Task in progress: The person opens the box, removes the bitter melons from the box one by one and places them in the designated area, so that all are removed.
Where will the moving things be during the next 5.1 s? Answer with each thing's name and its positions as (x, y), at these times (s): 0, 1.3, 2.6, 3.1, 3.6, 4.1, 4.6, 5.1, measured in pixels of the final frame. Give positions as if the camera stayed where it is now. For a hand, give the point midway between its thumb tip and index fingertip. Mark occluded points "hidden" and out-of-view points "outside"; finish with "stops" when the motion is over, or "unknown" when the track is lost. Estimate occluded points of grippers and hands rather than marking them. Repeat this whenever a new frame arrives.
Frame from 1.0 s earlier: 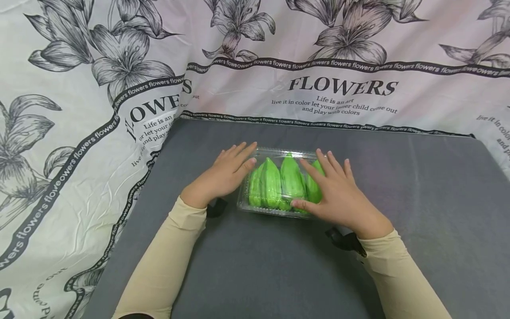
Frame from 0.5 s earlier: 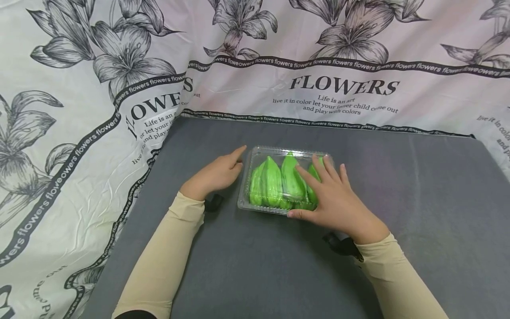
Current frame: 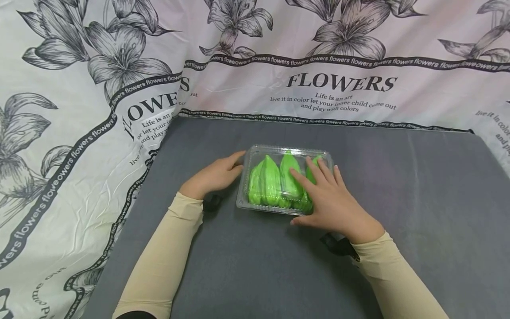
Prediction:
right hand: (296, 195) (300, 192) (319, 197) (319, 194) (322, 194) (327, 193) (333, 190) (331, 191)

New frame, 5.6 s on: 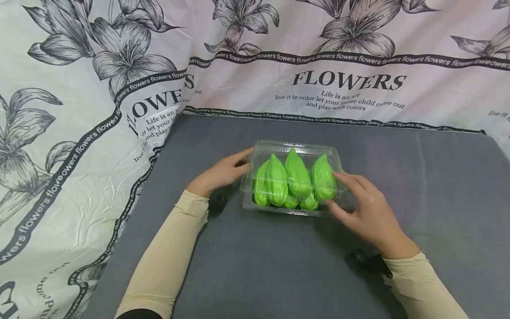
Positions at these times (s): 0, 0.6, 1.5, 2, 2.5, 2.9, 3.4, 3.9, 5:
clear plastic clamshell box: (293, 176) (294, 175) (297, 171) (297, 168) (297, 160) (297, 159) (297, 158) (296, 160) (296, 165)
right hand: (336, 188) (340, 174) (357, 151) (356, 142) (352, 133) (350, 130) (345, 127) (342, 130) (339, 138)

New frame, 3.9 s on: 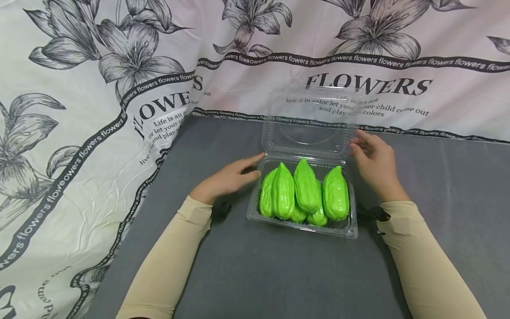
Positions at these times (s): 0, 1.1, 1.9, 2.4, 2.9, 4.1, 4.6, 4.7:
right hand: (357, 137) (354, 145) (352, 147) (355, 145) (359, 144) (342, 176) (339, 182) (337, 182)

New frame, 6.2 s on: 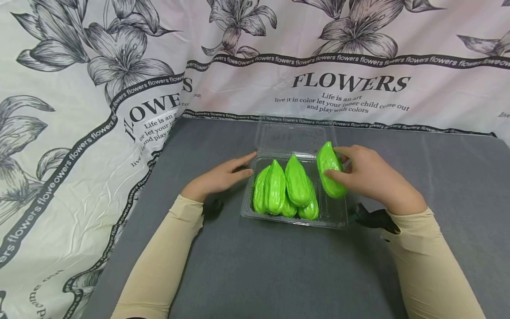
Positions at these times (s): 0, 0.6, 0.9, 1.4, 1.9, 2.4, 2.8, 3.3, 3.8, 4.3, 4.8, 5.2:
green bitter melon: (331, 170) (346, 153) (351, 150) (352, 150) (349, 154) stops
right hand: (331, 162) (350, 143) (357, 140) (358, 142) (355, 146) (355, 147) (357, 148) (356, 147) (359, 143) (355, 141) (340, 146) (328, 151)

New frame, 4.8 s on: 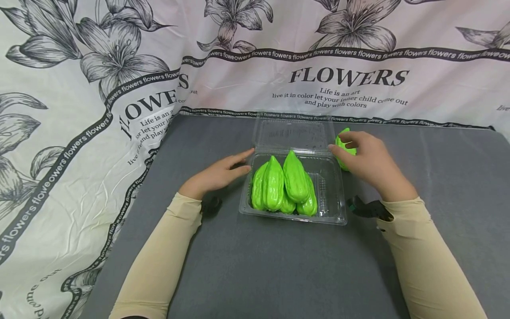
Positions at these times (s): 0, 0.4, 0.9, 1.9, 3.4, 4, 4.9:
green bitter melon: (296, 176) (296, 176) (296, 176) (295, 176) (317, 161) (348, 146) (363, 143)
right hand: (338, 142) (326, 147) (313, 155) (298, 165) (321, 149) (351, 133) (368, 132)

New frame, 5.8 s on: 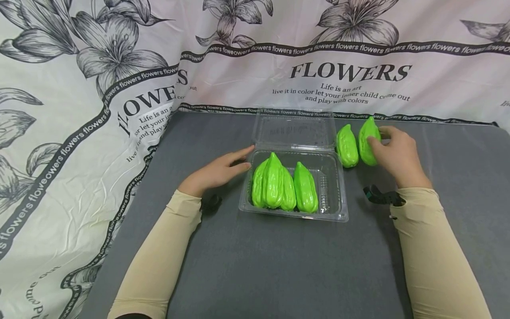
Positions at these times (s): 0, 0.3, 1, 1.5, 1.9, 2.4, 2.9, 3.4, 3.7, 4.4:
right hand: (379, 130) (379, 132) (377, 134) (377, 133) (377, 134) (377, 134) (377, 133) (374, 129) (372, 128) (354, 129)

